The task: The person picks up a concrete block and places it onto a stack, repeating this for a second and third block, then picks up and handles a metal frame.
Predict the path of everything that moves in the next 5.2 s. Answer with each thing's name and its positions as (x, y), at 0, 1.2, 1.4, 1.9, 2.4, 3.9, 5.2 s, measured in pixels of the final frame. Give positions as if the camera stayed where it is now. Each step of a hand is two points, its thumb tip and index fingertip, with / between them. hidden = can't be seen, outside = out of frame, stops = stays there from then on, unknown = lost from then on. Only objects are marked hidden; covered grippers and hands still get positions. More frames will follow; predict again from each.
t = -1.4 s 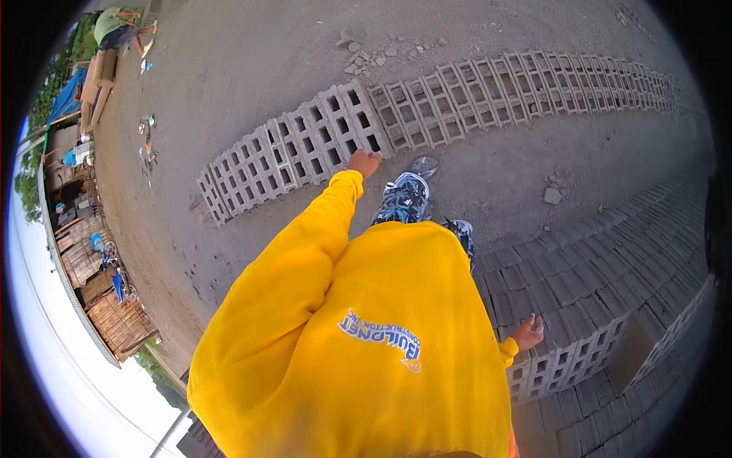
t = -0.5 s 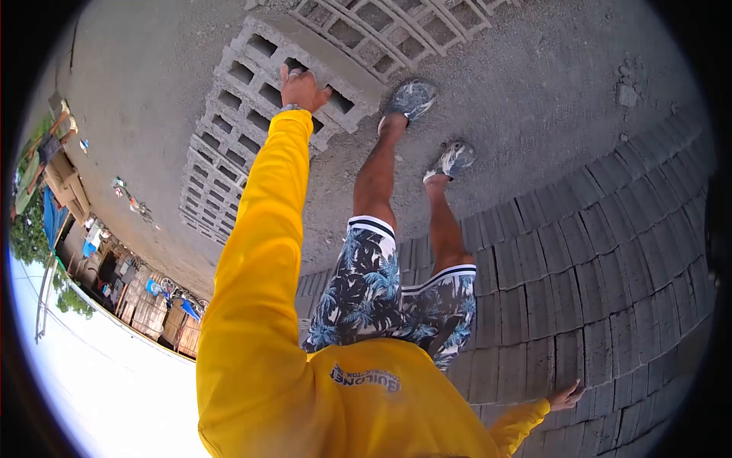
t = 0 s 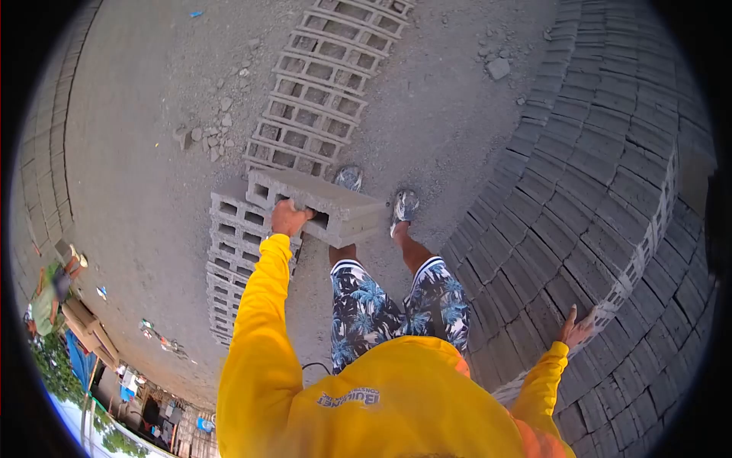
gray hollow concrete block: (311, 206) hidden hidden hidden (704, 194) hidden (696, 185)
gray hollow concrete block: (252, 216) (252, 216) (252, 216) (252, 216) (252, 216) (252, 216) (458, 176)

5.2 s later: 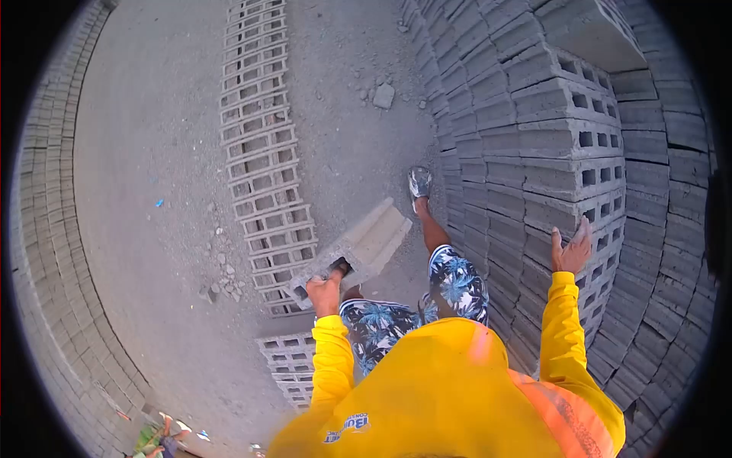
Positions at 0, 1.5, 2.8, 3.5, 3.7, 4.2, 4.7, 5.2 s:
gray hollow concrete block: (349, 254) (608, 49) (611, 57) (609, 50) stops
gray hollow concrete block: (291, 340) (291, 340) (291, 340) (291, 340) (291, 340) (292, 340) (299, 325) (421, 236)
left hand: (338, 270)/(333, 277) outside (588, 21)/(578, 27) (316, 316)/(316, 322) (316, 355)/(312, 359) (306, 338)/(295, 338) (305, 328)/(296, 329) (401, 289)/(398, 290)
right hand: (558, 232)/(584, 219) (647, 60)/(654, 66) (643, 61)/(645, 67) (569, 250)/(589, 241) (549, 252)/(582, 247) (582, 232)/(608, 222) (546, 257)/(580, 247) (554, 279)/(587, 263)

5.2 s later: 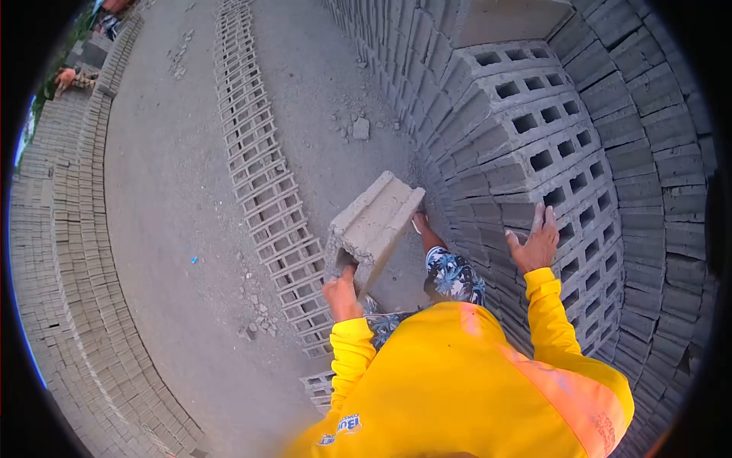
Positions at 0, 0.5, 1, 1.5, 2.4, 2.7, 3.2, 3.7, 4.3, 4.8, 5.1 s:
gray hollow concrete block: (372, 227) (501, 32) (523, 25) (475, 39) (525, 33) (522, 22) stops
gray hollow concrete block: (320, 381) (320, 381) (320, 381) (320, 381) (320, 381) (320, 381) (320, 381) (329, 375) (342, 357) (453, 238) (573, 82)
left hand: (349, 266)/(350, 269) (522, 7)/(513, 13) outside/(547, 6) (425, 39)/(427, 51) (442, 36)/(449, 52) (372, 207)/(366, 218) (356, 368)/(357, 372) (344, 371)/(335, 372) (344, 361)/(340, 361) (412, 278)/(410, 289) (546, 80)/(533, 86)
right hand: (514, 233)/(543, 204) (497, 63)/(529, 60) (538, 38)/(542, 50) (534, 10)/(539, 18) (555, 10)/(562, 11) (567, 91)/(570, 88) (521, 250)/(546, 229) (534, 229)/(556, 210) (525, 245)/(550, 226) (534, 256)/(561, 231) (559, 234)/(578, 214)

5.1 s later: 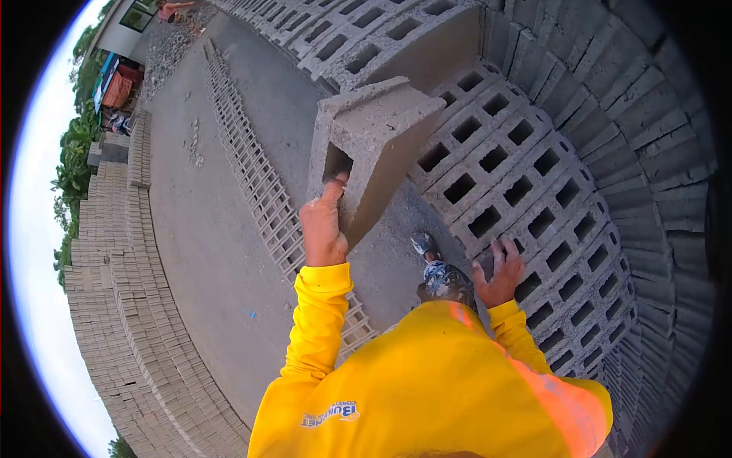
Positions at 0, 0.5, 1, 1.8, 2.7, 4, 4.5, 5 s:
gray hollow concrete block: (368, 155) (428, 68) (418, 47) (439, 45) (384, 158) hidden hidden hidden
ladder-shaped metal frame: (391, 414) (391, 414) (391, 414) (391, 414) (391, 414) (393, 416) (425, 388) (431, 366)
left hand: (337, 177)/(344, 178) (422, 62)/(416, 65) (286, 148)/(295, 151) (372, 111)/(376, 113) (370, 378)/(377, 380) (398, 418)/(401, 419) (402, 406)/(400, 406) (406, 389)/(403, 395)
right hand: (478, 266)/(495, 241) (450, 194)/(463, 171) (425, 70)/(443, 52) (452, 40)/(464, 31) (481, 297)/(496, 276) (434, 369)/(435, 356) (428, 383)/(434, 387) (428, 375)/(428, 375)

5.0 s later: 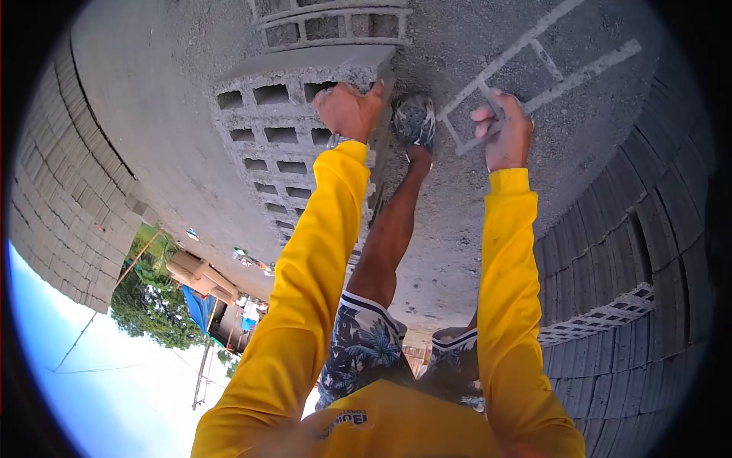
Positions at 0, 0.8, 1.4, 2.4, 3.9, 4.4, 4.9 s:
ladder-shaped metal frame: (532, 78) (404, 27) (425, 17) (539, 148) (222, 264) (220, 270) (221, 300)
gray hollow concrete block: (300, 87) (301, 82) (302, 82) (310, 101) stops
gray hollow concrete block: (282, 134) (282, 134) (282, 134) (302, 132) (279, 129) (285, 131) (291, 130)
left hand: (382, 85)/(355, 101) (336, 97)/(313, 111) (333, 96)/(306, 119) (377, 133)/(343, 140) (343, 133)/(347, 131) (340, 135)/(347, 133) (360, 141)/(362, 143)
right hand: (505, 93)/(492, 93) (402, 46)/(408, 51) (413, 22)/(412, 30) (512, 119)/(502, 120) (238, 218)/(247, 204) (241, 211)/(256, 201) (211, 277)/(223, 241)

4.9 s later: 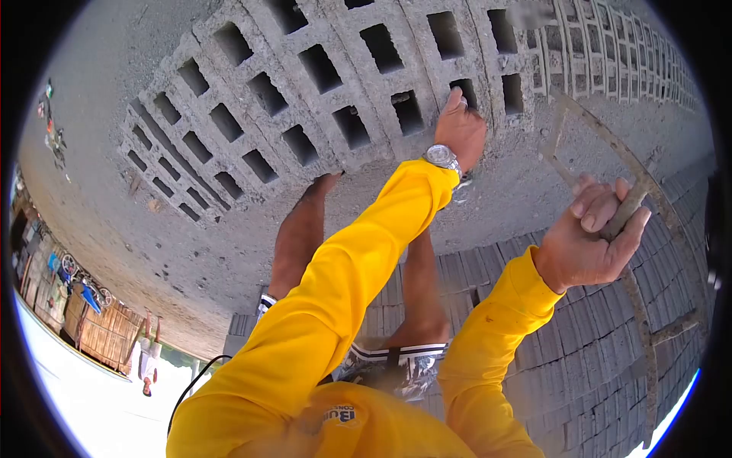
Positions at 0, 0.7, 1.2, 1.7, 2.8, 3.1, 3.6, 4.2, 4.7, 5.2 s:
ladder-shaped metal frame: (635, 258) (496, 206) (484, 155) (492, 169) (462, 199) (467, 194) (464, 170) (444, 239) (429, 218) (418, 188)
gray hollow concrete block: (447, 39) (436, 58) (433, 60) (425, 52) (422, 24) stops
gray hollow concrete block: (381, 48) (381, 48) (381, 48) (381, 48) (373, 83) (374, 78) (369, 78) (364, 39) stops
gray hollow concrete block: (320, 69) (320, 69) (320, 69) (320, 69) (320, 69) (320, 69) (320, 69) (317, 81) (326, 98) (332, 104)
left hand: (471, 127)/(464, 127) (465, 134)/(449, 117) (479, 137)/(459, 114) (476, 136)/(452, 104) (426, 154)/(409, 150) (422, 151)/(415, 152) (430, 158)/(410, 147) (373, 165)/(359, 138) (368, 169)/(338, 157) (373, 174)/(352, 173)
right hand: (650, 232)/(621, 174) (502, 195)/(492, 184) (489, 153)/(483, 144) (500, 167)/(492, 159) (465, 194)/(458, 185) (472, 184)/(465, 175) (467, 168)/(460, 158) (435, 231)/(423, 221) (420, 209)/(409, 197) (418, 183)/(413, 172)

